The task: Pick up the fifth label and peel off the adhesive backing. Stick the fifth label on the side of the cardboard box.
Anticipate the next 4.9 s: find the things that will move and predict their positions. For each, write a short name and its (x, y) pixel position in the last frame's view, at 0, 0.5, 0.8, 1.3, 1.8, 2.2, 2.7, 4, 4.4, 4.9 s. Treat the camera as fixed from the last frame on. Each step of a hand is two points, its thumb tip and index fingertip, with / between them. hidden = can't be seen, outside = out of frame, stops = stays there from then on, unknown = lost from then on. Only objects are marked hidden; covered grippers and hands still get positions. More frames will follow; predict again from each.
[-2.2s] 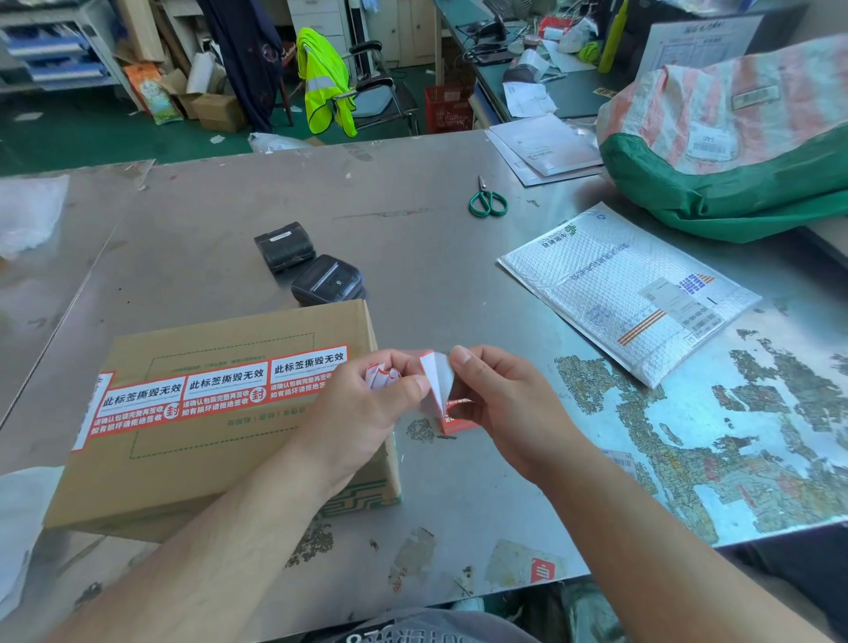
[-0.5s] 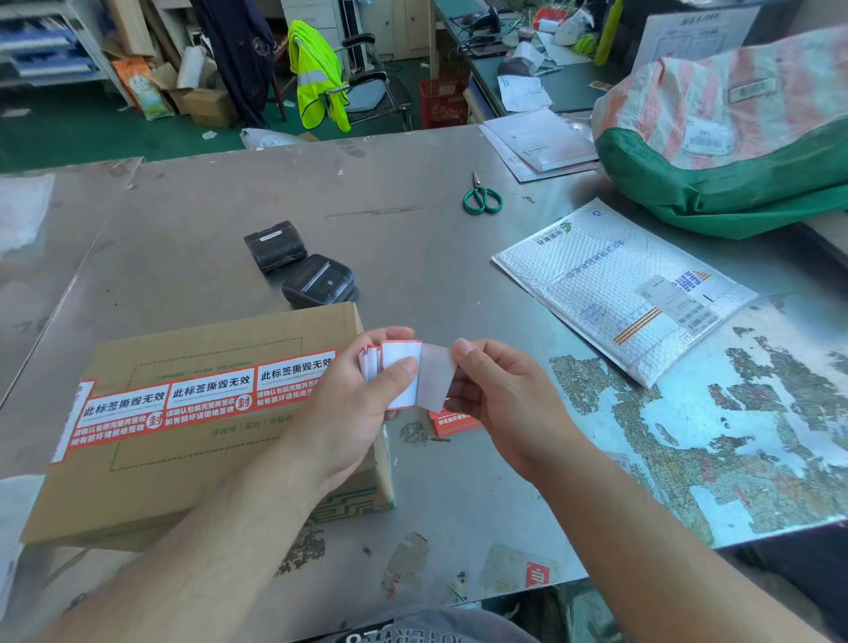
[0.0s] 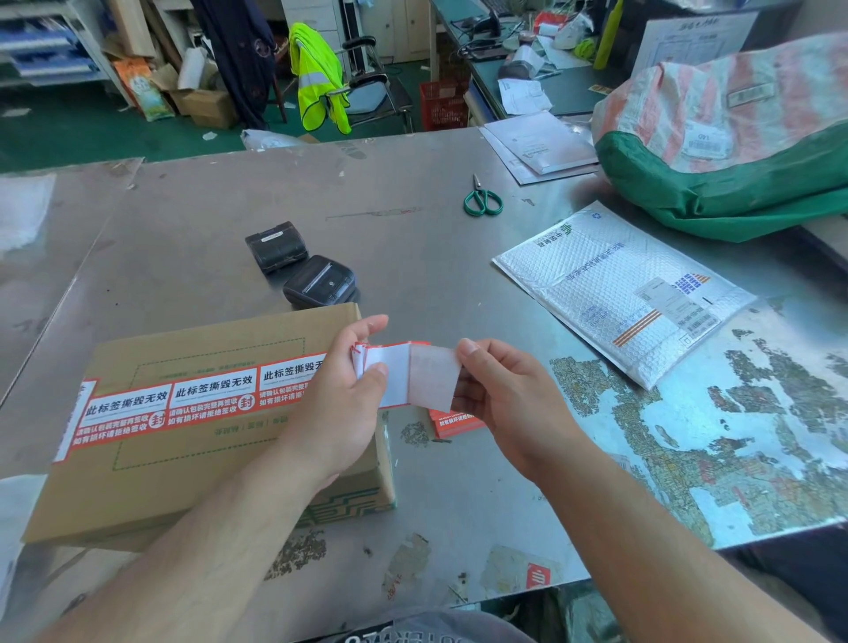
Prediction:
red and white seal label: (433, 377) (435, 360) (453, 357) (442, 360) (429, 356) (394, 411) (397, 378) (376, 351) (368, 361) (364, 365)
bunch of white label backing papers: (382, 371) (358, 357) (335, 357) (309, 349) (312, 367) (318, 362) (328, 355) (303, 345) (309, 348) (312, 352)
left hand: (377, 365)/(390, 317) (349, 350)/(353, 303) (367, 334)/(337, 299) (358, 331)/(315, 298) (335, 331)/(326, 306) (379, 335)/(358, 379) (384, 342)/(363, 374) (348, 330)/(340, 360) (347, 342)/(341, 368) (344, 350)/(331, 376)
right hand: (457, 346)/(451, 369) (474, 330)/(473, 351) (485, 330)/(482, 349) (471, 331)/(472, 356) (460, 333)/(453, 358) (399, 392)/(405, 405) (445, 349)/(428, 373) (400, 350)/(393, 368) (393, 358)/(396, 381) (380, 359)/(386, 386)

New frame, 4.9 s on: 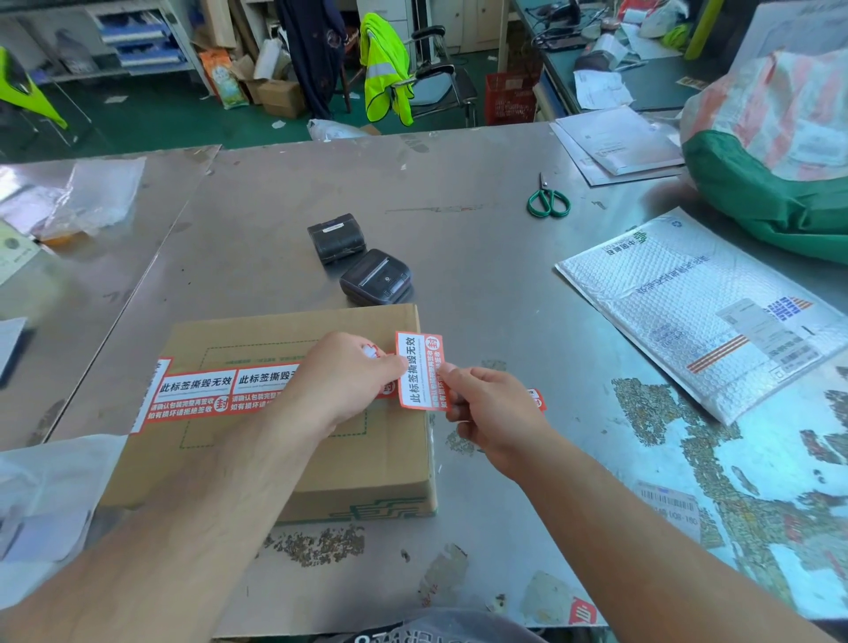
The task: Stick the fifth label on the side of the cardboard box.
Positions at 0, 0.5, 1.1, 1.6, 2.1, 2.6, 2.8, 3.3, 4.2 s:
bunch of white label backing papers: (370, 353) (372, 358) (376, 363) (371, 365) (371, 374) (367, 356) (361, 344) (358, 332) (362, 332)
left hand: (402, 354)/(386, 379) (399, 357)/(383, 380) (399, 360)/(385, 382) (402, 359)/(378, 378) (419, 401)/(376, 384) (410, 363)/(363, 369) (406, 345)/(363, 353) (399, 331)/(354, 354) (397, 322)/(357, 356)
right hand: (437, 366)/(442, 396) (431, 372)/(435, 398) (426, 374)/(428, 403) (421, 379)/(423, 406) (421, 401)/(431, 423) (421, 385)/(427, 411) (421, 381)/(426, 408) (419, 346)/(426, 387) (417, 348)/(418, 388)

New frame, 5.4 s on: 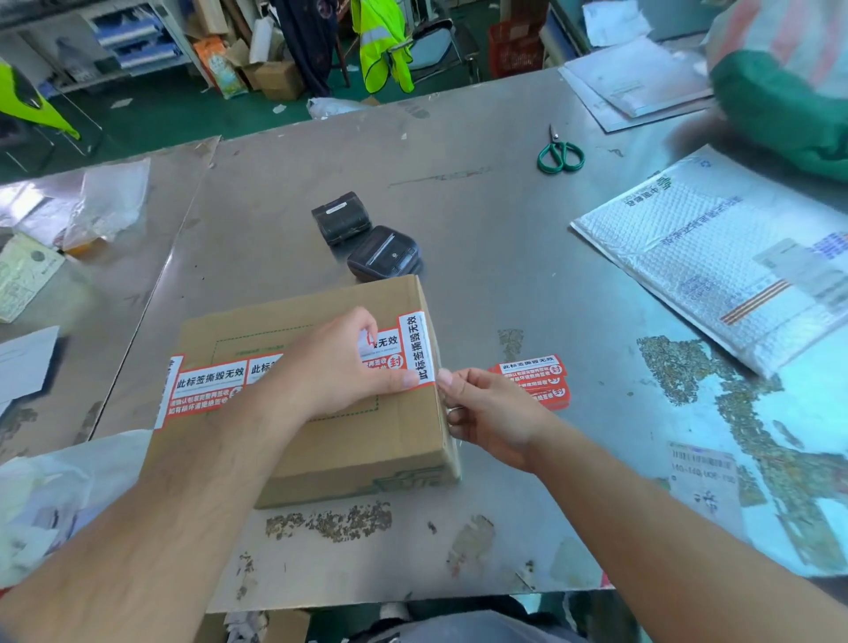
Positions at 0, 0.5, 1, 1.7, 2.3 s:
bunch of white label backing papers: (364, 342) (313, 352) (259, 362) outside outside
left hand: (420, 375)/(374, 343) (402, 310)/(365, 341) (250, 330)/(284, 318) outside outside
right hand: (434, 374)/(444, 390) (416, 325)/(428, 364) (403, 298)/(407, 328) outside outside

